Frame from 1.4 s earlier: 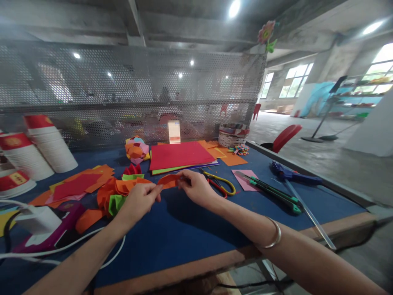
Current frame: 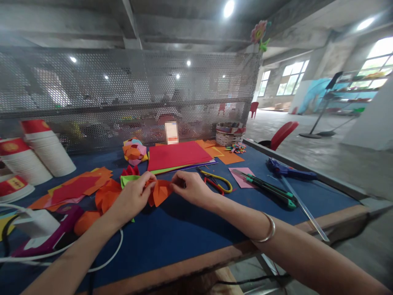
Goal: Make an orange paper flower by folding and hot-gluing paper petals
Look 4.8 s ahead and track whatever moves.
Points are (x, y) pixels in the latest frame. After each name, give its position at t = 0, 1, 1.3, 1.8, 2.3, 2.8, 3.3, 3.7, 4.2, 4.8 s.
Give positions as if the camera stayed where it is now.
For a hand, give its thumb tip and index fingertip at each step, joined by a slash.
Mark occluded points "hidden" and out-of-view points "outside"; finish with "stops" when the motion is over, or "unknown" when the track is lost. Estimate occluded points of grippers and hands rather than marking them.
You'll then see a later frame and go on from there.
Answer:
orange folded paper petal: (163, 191) (164, 188) (162, 191) (161, 193) (161, 194) (161, 193) (161, 194) (161, 195) (162, 195) (160, 200)
left hand: (156, 182)/(156, 183) (164, 185)/(158, 180) (160, 186)/(156, 178) (162, 188)/(161, 182) (162, 189)/(160, 181) (164, 191)/(160, 182) (167, 191)/(161, 182) (165, 191)/(163, 183) (164, 192)/(164, 185) (160, 196)/(163, 185)
right hand: (172, 186)/(172, 188) (172, 187)/(178, 190) (167, 190)/(169, 182) (168, 190)/(169, 192) (167, 192)/(171, 192) (166, 193)/(169, 192) (167, 191)/(171, 193) (166, 191)/(170, 194) (166, 191)/(172, 195) (166, 195)/(169, 197)

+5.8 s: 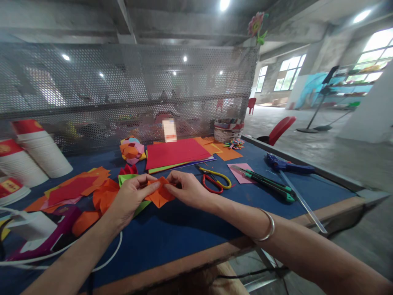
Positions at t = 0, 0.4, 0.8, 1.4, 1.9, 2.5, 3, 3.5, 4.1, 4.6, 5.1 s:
orange folded paper petal: (160, 193) (161, 196) (161, 194) (161, 193) (160, 195) (160, 196) (161, 198) (163, 198) (164, 198) (165, 199) (160, 183)
left hand: (166, 186)/(160, 184) (165, 185)/(162, 182) (165, 184)/(162, 183) (165, 187)/(162, 183) (164, 184)/(162, 184) (159, 182)/(159, 184) (162, 185)/(162, 185) (163, 186)/(164, 187) (161, 187)/(160, 193) (162, 188)/(162, 194) (157, 181)/(153, 181)

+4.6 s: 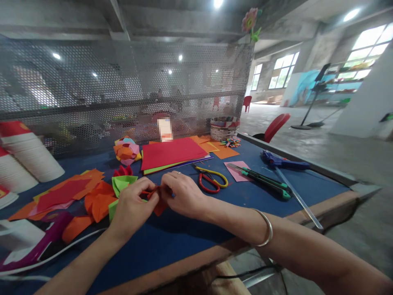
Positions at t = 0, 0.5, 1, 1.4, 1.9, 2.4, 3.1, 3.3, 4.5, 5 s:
orange folded paper petal: (160, 202) (155, 185) (157, 198) (156, 195) (155, 195) (157, 198) (159, 201) (159, 201) (159, 186) (157, 182)
left hand: (156, 190)/(156, 196) (150, 183)/(147, 182) (159, 186)/(158, 184) (160, 185)/(156, 185) (158, 185)/(155, 186) (156, 187)/(157, 188) (156, 188)/(158, 191) (156, 188)/(157, 191) (151, 181)/(152, 184) (151, 181)/(150, 179)
right hand: (165, 190)/(164, 194) (161, 183)/(165, 184) (165, 189)/(161, 190) (164, 186)/(159, 185) (162, 186)/(158, 190) (161, 187)/(161, 190) (162, 189)/(161, 192) (163, 189)/(161, 192) (156, 191)/(159, 184) (167, 182)/(166, 181)

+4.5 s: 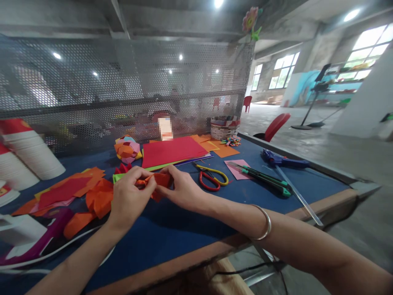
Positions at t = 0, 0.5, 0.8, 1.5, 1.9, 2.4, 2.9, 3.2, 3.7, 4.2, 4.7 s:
orange folded paper petal: (160, 183) (157, 179) (159, 188) (158, 186) (156, 186) (157, 188) (160, 194) (162, 196) (164, 196) (156, 179) (156, 183)
left hand: (152, 177)/(153, 180) (152, 178)/(151, 176) (159, 179)/(159, 177) (164, 180)/(162, 177) (162, 182)/(160, 178) (159, 179)/(161, 179) (159, 181)/(161, 184) (158, 182)/(160, 186) (155, 186)/(156, 195) (150, 176)/(149, 177) (158, 179)/(161, 176)
right hand: (157, 187)/(160, 181) (168, 179)/(167, 178) (169, 182)/(165, 182) (167, 180)/(159, 176) (165, 180)/(160, 182) (164, 179)/(162, 180) (165, 182)/(162, 184) (165, 182)/(165, 186) (167, 186)/(164, 191) (165, 182)/(166, 185) (166, 182)/(164, 184)

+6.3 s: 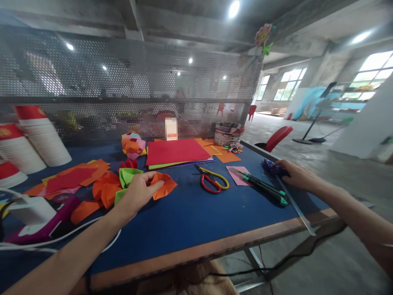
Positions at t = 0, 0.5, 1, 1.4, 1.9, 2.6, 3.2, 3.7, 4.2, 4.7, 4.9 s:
green and black utility knife: (262, 186) (253, 177) (220, 152) (210, 154) (217, 157) stops
red and yellow scissors: (212, 179) (212, 179) (212, 179) (212, 179) (196, 185) (197, 188) stops
pink paper square: (240, 175) (240, 175) (240, 175) (240, 175) (240, 175) (240, 175) (240, 173) (240, 170) (248, 169) (218, 176) (218, 178)
right hand: (286, 176)/(272, 166) (247, 181)/(246, 175) (220, 155)/(218, 150) (209, 161)/(212, 163) (200, 188)/(197, 183) (243, 187)/(239, 184) (237, 185)/(238, 184) (249, 173)/(249, 178) (261, 163)/(258, 169) (227, 186)/(219, 184) (221, 191)/(219, 186)

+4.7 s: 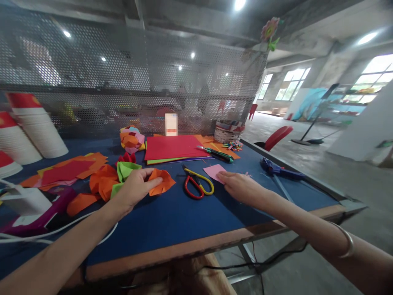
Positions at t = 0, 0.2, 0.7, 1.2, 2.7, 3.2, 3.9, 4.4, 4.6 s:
blue hot glue gun: (276, 169) (276, 169) (277, 165) (278, 162) (192, 174) stops

